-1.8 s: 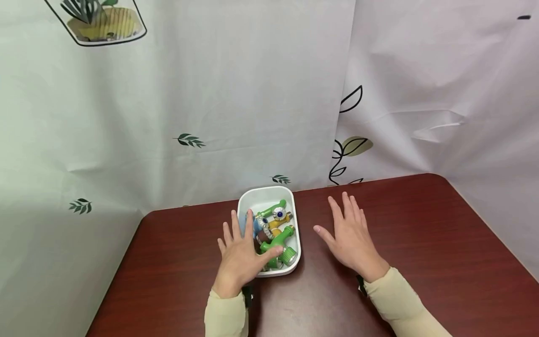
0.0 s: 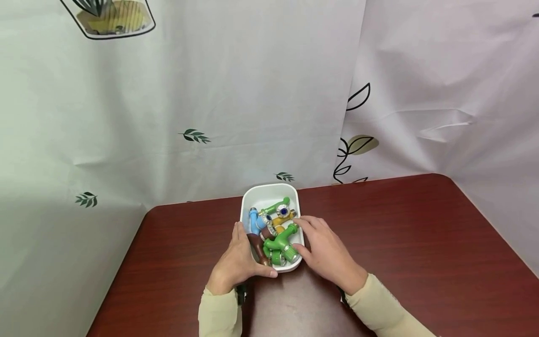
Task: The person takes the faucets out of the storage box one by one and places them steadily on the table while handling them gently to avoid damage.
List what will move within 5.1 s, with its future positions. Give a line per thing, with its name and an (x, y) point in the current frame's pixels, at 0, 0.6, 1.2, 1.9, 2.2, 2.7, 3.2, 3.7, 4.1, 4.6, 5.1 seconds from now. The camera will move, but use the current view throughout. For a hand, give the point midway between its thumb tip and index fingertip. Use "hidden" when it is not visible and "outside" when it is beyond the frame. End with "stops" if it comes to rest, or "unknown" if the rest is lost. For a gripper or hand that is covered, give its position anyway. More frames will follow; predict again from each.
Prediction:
green faucet: (282, 242) (282, 242) (281, 242) (281, 243) (280, 242) (280, 241) (280, 236) (283, 231) (289, 223) (298, 216) (306, 211)
right hand: (290, 236) (279, 249) (276, 253) (275, 250) (275, 250) (274, 249) (274, 244) (278, 237) (285, 229) (295, 221) (305, 215)

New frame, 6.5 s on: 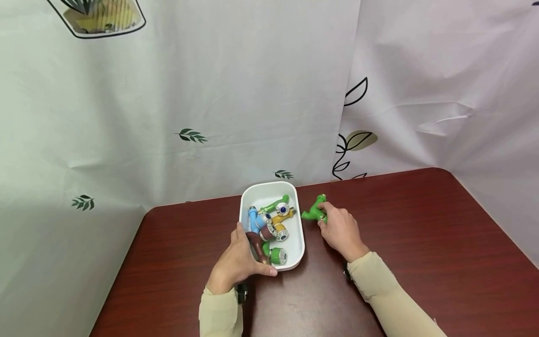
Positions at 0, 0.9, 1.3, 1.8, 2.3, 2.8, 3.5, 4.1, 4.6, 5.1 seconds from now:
right hand: (317, 215) (315, 219) (315, 220) (315, 221) (315, 221) (314, 215) (287, 220) (273, 232) (270, 238) (269, 239)

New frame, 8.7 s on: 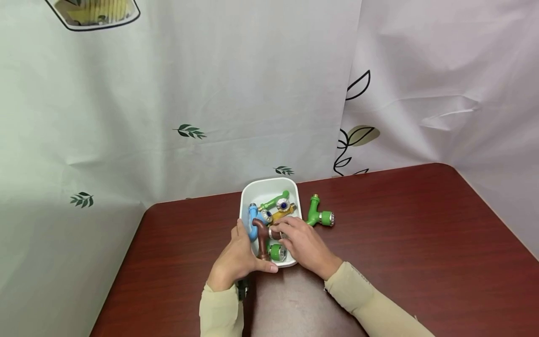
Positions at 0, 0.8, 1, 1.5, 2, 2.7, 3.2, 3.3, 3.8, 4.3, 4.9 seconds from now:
brown faucet: (264, 232) (269, 225) (272, 221) (282, 214) (294, 209) (304, 209) (316, 209) (318, 209) (327, 209) (336, 209) (343, 210)
right hand: (272, 237) (279, 227) (282, 225) (293, 218) (305, 213) (316, 214) (329, 213) (331, 212) (340, 211) (350, 211) (357, 211)

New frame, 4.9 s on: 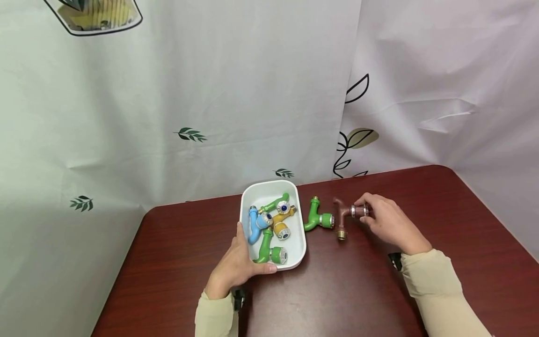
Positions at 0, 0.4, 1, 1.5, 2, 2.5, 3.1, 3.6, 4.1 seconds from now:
right hand: (358, 213) (359, 213) (358, 215) (358, 214) (357, 213) (358, 211) (359, 203) (349, 203) (338, 208)

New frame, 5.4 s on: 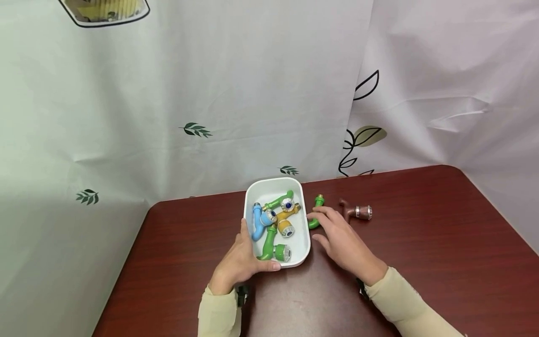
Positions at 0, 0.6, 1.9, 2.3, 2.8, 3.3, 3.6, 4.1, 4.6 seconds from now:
right hand: (309, 229) (295, 236) (273, 250) (273, 254) (276, 258) (277, 256) (273, 252) (271, 248) (270, 244)

